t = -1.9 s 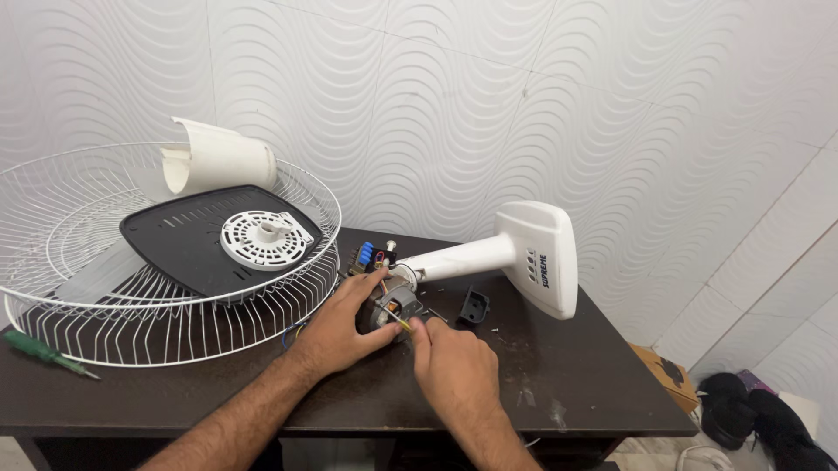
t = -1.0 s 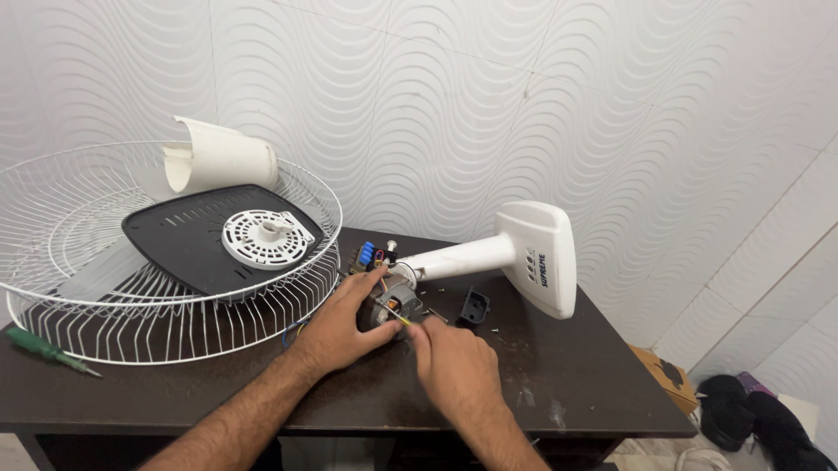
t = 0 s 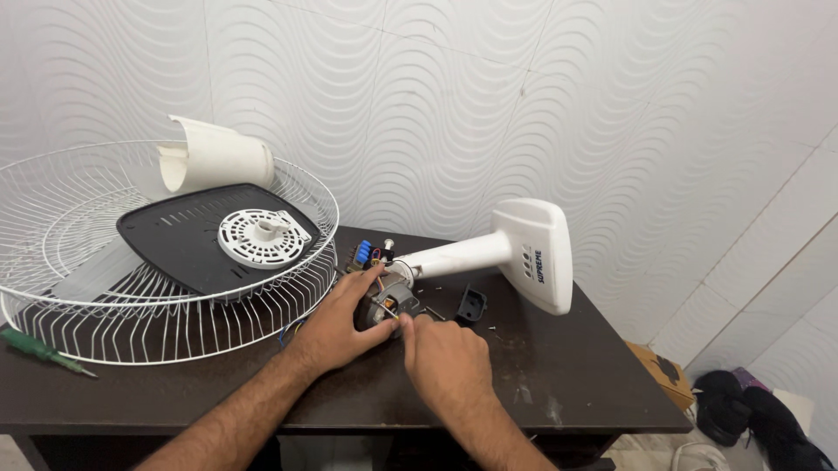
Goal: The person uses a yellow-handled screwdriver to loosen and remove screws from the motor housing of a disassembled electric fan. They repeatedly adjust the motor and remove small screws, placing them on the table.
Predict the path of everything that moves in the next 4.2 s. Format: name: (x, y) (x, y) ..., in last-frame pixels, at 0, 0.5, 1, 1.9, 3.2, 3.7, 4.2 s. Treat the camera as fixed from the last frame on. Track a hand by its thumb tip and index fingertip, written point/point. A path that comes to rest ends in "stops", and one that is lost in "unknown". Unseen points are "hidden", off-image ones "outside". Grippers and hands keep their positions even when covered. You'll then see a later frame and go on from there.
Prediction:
yellow-handled screwdriver: (397, 318) (405, 322) (399, 324) (414, 324) (398, 321) (408, 326) (399, 319)
right hand: (407, 326)/(425, 345) (404, 327)/(423, 321) (408, 335)/(428, 348) (404, 329)/(427, 333) (410, 318)/(425, 337) (398, 330)/(419, 325) (412, 316)/(422, 339)

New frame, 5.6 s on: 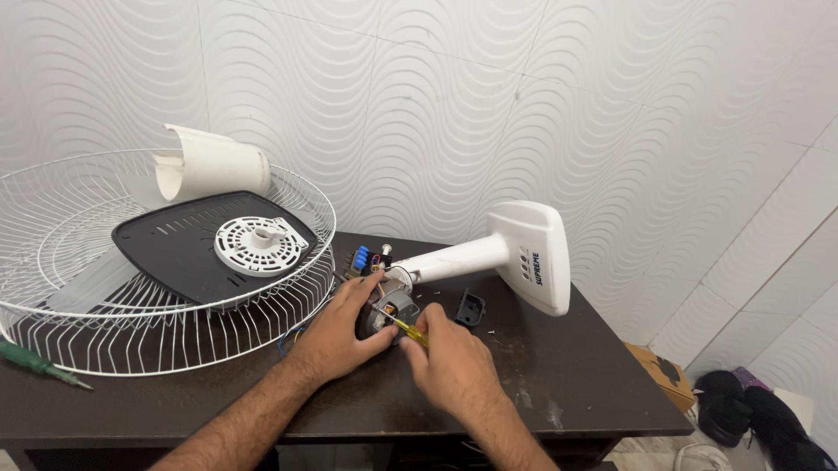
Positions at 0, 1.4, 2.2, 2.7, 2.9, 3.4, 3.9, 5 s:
yellow-handled screwdriver: (409, 330) (407, 331) (404, 328) (407, 335) (387, 321) (418, 327) (411, 330) (456, 334)
right hand: (400, 336)/(421, 328) (400, 330)/(421, 343) (399, 332)/(416, 328) (393, 343)/(412, 340) (387, 338)/(405, 336) (422, 339)/(427, 327) (418, 343)/(423, 332) (454, 338)/(462, 333)

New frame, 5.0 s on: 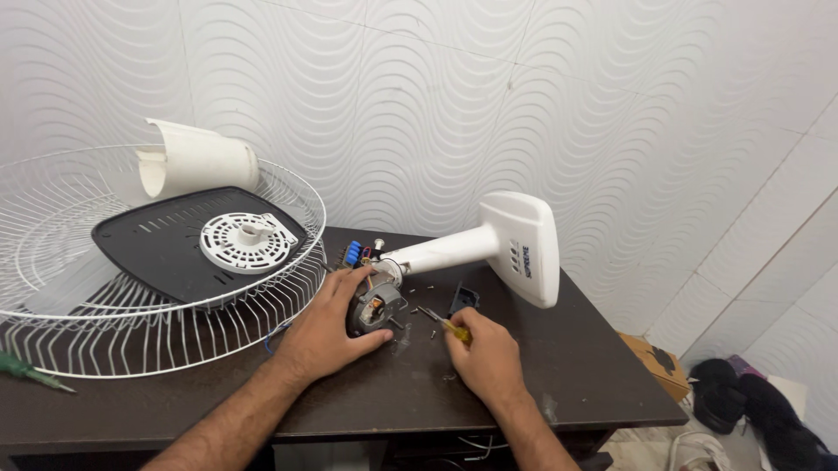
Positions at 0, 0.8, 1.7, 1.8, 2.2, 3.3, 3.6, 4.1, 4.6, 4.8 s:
yellow-handled screwdriver: (449, 327) (428, 311) (427, 310) (422, 313) (425, 309) (419, 305) (417, 302) (412, 305) (423, 308) (420, 304)
left hand: (385, 339)/(368, 264) (376, 340)/(366, 268) (396, 325)/(373, 272) (399, 320)/(378, 274) stops
right hand: (448, 331)/(456, 326) (439, 320)/(445, 315) (417, 305)/(423, 307) (413, 306)/(418, 308) (413, 300)/(419, 308) (409, 297)/(419, 308) (409, 296)/(417, 310) (394, 293)/(411, 306) (405, 306)/(408, 309) (398, 298)/(407, 305)

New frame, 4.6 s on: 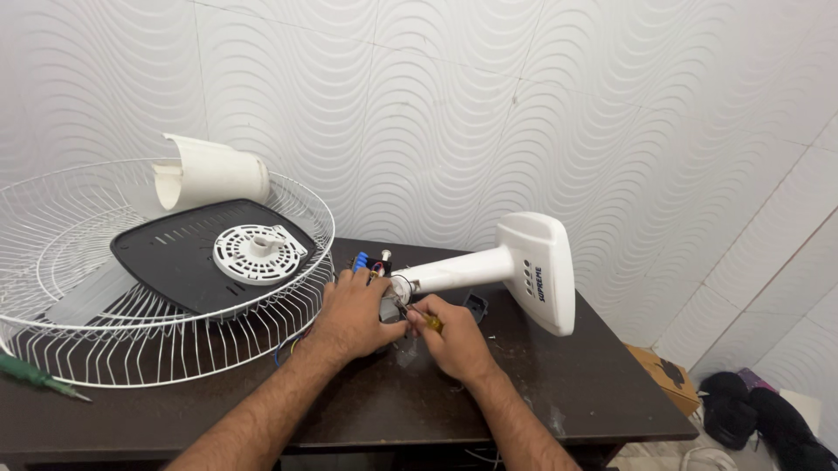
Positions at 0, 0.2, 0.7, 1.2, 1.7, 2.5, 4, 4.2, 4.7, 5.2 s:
yellow-handled screwdriver: (429, 319) (426, 314) (440, 332) (443, 339) (444, 339) (441, 338) (438, 336) stops
left hand: (404, 329)/(386, 287) (402, 330)/(387, 286) (408, 331)/(385, 285) (411, 331)/(388, 286) (411, 332)/(390, 285) (398, 328)/(404, 301) stops
right hand: (411, 317)/(414, 320) (404, 309)/(413, 316) (436, 338)/(441, 333) (442, 344)/(446, 339) (443, 346)/(447, 340) (441, 347)/(443, 336) (437, 339)/(439, 339) (437, 342)/(439, 342) (431, 341)/(445, 335) (436, 346)/(442, 342)

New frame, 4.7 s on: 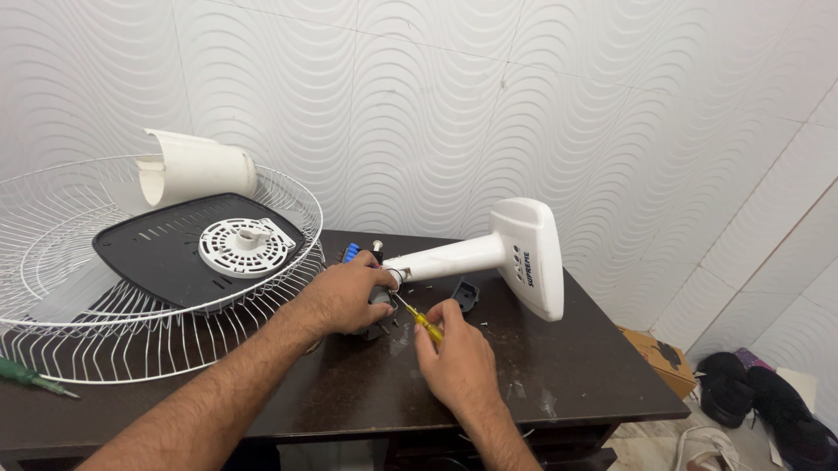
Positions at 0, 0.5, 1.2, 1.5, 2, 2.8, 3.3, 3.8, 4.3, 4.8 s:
yellow-handled screwdriver: (424, 322) (423, 319) (420, 315) (416, 308) (409, 306) (418, 309) (417, 312) (409, 306) (417, 313) (409, 305)
left hand: (389, 315)/(392, 289) (388, 314)/(392, 284) (387, 315)/(390, 287) (387, 315)/(392, 285) (388, 317)/(392, 287) (386, 316)/(390, 286) (386, 316)/(390, 286) (386, 316)/(390, 286) (385, 316)/(384, 272) (386, 315)/(386, 273)
right hand: (418, 325)/(433, 319) (424, 331)/(430, 327) (417, 317)/(431, 318) (412, 312)/(429, 304) (417, 306)/(426, 312) (413, 314)/(429, 317) (408, 316)/(432, 317) (419, 303)/(428, 320) (411, 316)/(427, 314) (421, 303)/(429, 323)

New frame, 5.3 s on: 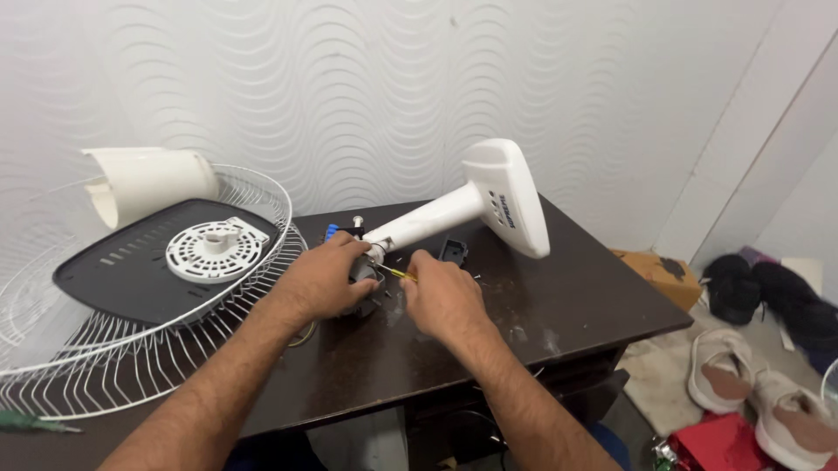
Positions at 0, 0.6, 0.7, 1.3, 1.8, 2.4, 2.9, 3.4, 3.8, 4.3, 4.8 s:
fan motor with white stand: (419, 222) (427, 238) (427, 236) stops
right hand: (405, 283)/(417, 279) (404, 285)/(425, 277) (408, 279)/(424, 286) (402, 286)/(416, 295) (399, 287)/(417, 287) (397, 290)/(416, 286) (401, 279)/(415, 293) (397, 283)/(414, 287) (400, 282)/(415, 298) (395, 292)/(413, 289) (397, 282)/(411, 299)

